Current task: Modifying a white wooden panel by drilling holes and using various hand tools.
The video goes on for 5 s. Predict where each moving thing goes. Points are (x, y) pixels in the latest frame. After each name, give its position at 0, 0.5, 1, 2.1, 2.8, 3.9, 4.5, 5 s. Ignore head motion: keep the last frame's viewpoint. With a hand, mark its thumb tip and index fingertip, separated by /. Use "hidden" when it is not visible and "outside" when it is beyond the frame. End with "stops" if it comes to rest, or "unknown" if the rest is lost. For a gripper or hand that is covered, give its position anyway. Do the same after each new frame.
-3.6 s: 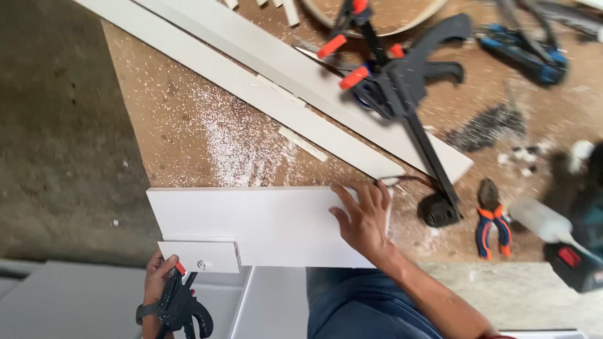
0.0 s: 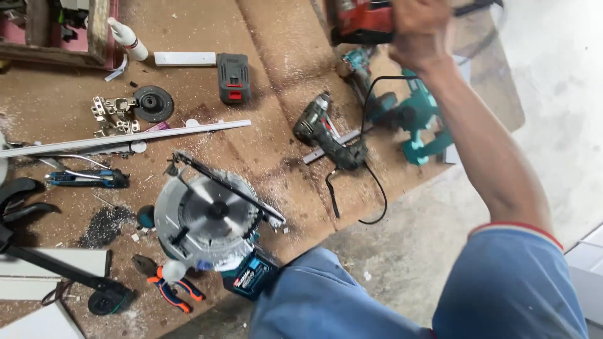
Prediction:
red corded electric drill: (366, 19) hidden hidden outside outside outside outside outside

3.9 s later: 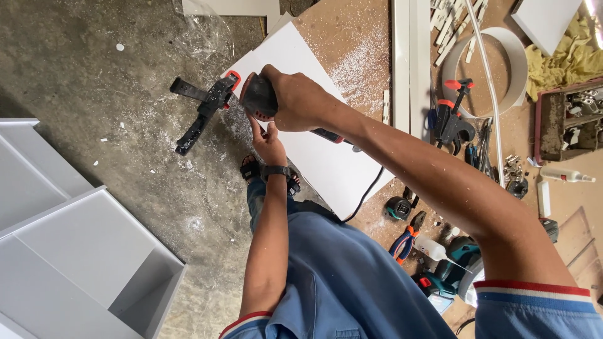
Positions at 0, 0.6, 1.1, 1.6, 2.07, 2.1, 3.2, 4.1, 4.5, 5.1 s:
red corded electric drill: (262, 98) (259, 97) (254, 96) (254, 95) (252, 95) (252, 95) (255, 99) (261, 94) (312, 72) (448, 125)
right hand: (283, 117)/(266, 83) (278, 118)/(262, 82) (278, 117)/(260, 83) (271, 115)/(260, 84) (267, 113)/(258, 85) (268, 113)/(257, 85) (277, 117)/(258, 85) (280, 116)/(263, 80) (333, 108)/(313, 57) (458, 166)/(446, 131)

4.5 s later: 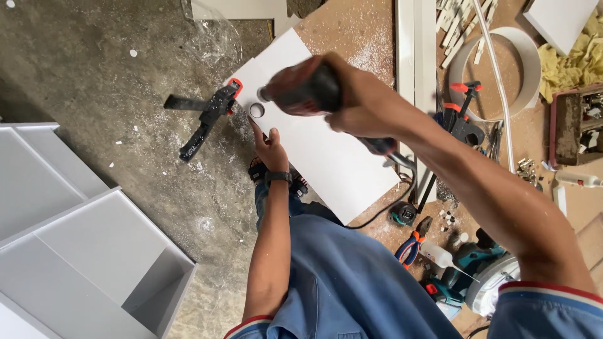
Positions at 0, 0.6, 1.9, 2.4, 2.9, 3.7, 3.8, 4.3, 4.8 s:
red corded electric drill: (313, 89) (455, 137) (502, 206) (475, 153) (466, 148) (455, 132) (444, 128) (450, 118) (450, 118)
black and orange bar clamp: (217, 105) (217, 105) (217, 105) (217, 105) (217, 105) (217, 105) (217, 105) (231, 110) (237, 103)
left hand: (274, 131)/(247, 116) (280, 132)/(255, 123) (283, 204)/(279, 190) unknown
right hand: (334, 124)/(314, 72) (463, 180)/(452, 143) (484, 233)/(479, 204) (469, 177)/(456, 149) (460, 173)/(446, 150) (441, 158)/(432, 153) (416, 161)/(431, 170) (203, 101)/(245, 104) (234, 100)/(249, 102)

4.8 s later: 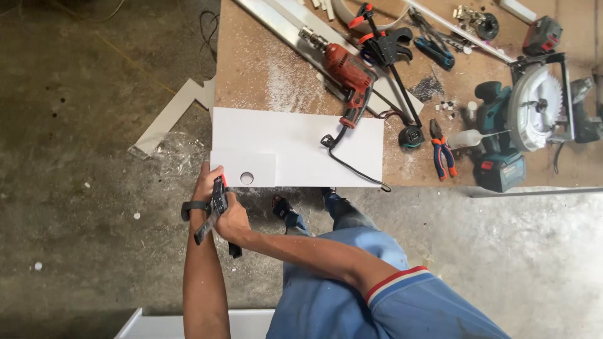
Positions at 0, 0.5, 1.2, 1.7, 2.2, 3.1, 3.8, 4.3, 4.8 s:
black and orange bar clamp: (219, 200) (322, 194) (406, 90) (400, 87) stops
small white template board with a hole: (244, 169) (238, 163) (251, 153) (317, 154) (317, 163) (326, 166) stops
left hand: (219, 167)/(218, 168) (222, 168)/(200, 172) (238, 169)/(227, 173) (312, 183)/(304, 188) (322, 198)/(324, 189) (339, 179)/(342, 186) stops
right hand: (213, 211)/(223, 199) (339, 212)/(325, 182) (422, 97)/(447, 70) (408, 104)/(421, 68) (350, 138)/(328, 139) (354, 168)/(328, 146) (353, 166)/(333, 146) (352, 166)/(333, 147) (356, 164)/(333, 148)

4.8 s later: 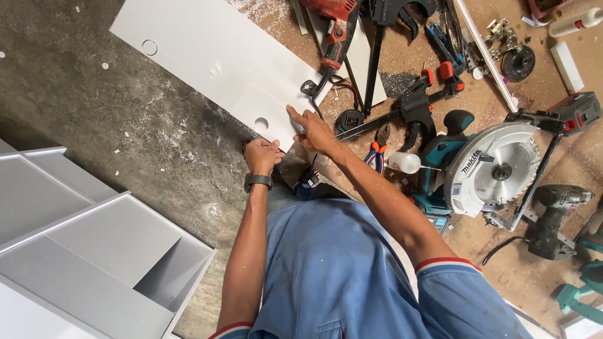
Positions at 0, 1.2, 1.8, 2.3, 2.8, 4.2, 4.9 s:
black and orange bar clamp: (416, 105) (416, 105) (418, 108) (445, 89) (324, 180) (208, 132) (208, 126)
small white template board with a hole: (268, 115) (278, 119) (279, 121) (282, 121) (272, 111) (260, 109) (263, 112)
left hand: (277, 139)/(275, 146) (287, 139)/(279, 137) (289, 143)/(277, 133) (291, 143)/(275, 129) (252, 117)/(247, 118) (226, 99)/(227, 103) (229, 99)/(227, 105)
right hand: (302, 138)/(286, 106) (323, 140)/(331, 115) (402, 129)/(442, 96) (420, 108)/(457, 80) (309, 185)/(300, 174) (193, 135)/(209, 126) (196, 123)/(217, 124)

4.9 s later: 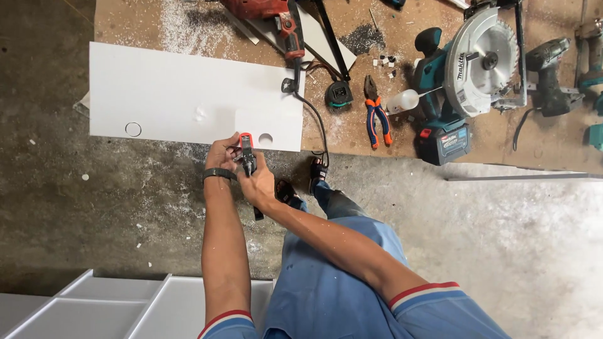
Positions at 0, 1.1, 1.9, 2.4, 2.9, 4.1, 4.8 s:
red corded electric drill: (269, 8) (269, 8) (269, 8) (269, 8) outside (308, 78) (297, 101)
black and orange bar clamp: (248, 160) (248, 169) (257, 159) (277, 156) stops
small white template board with a hole: (268, 129) (286, 124) stops
left hand: (236, 133)/(236, 139) (237, 131)/(238, 137) (247, 124)/(252, 136) (227, 192)/(223, 188) (311, 135)/(285, 149) (305, 123)/(279, 136) (303, 121)/(279, 133)
right hand: (234, 165)/(248, 156) (241, 195)/(256, 189) (253, 192)/(263, 178) (337, 57)/(344, 44) (295, 2)/(296, 12) (359, 98)/(310, 76) (340, 117)/(299, 103)

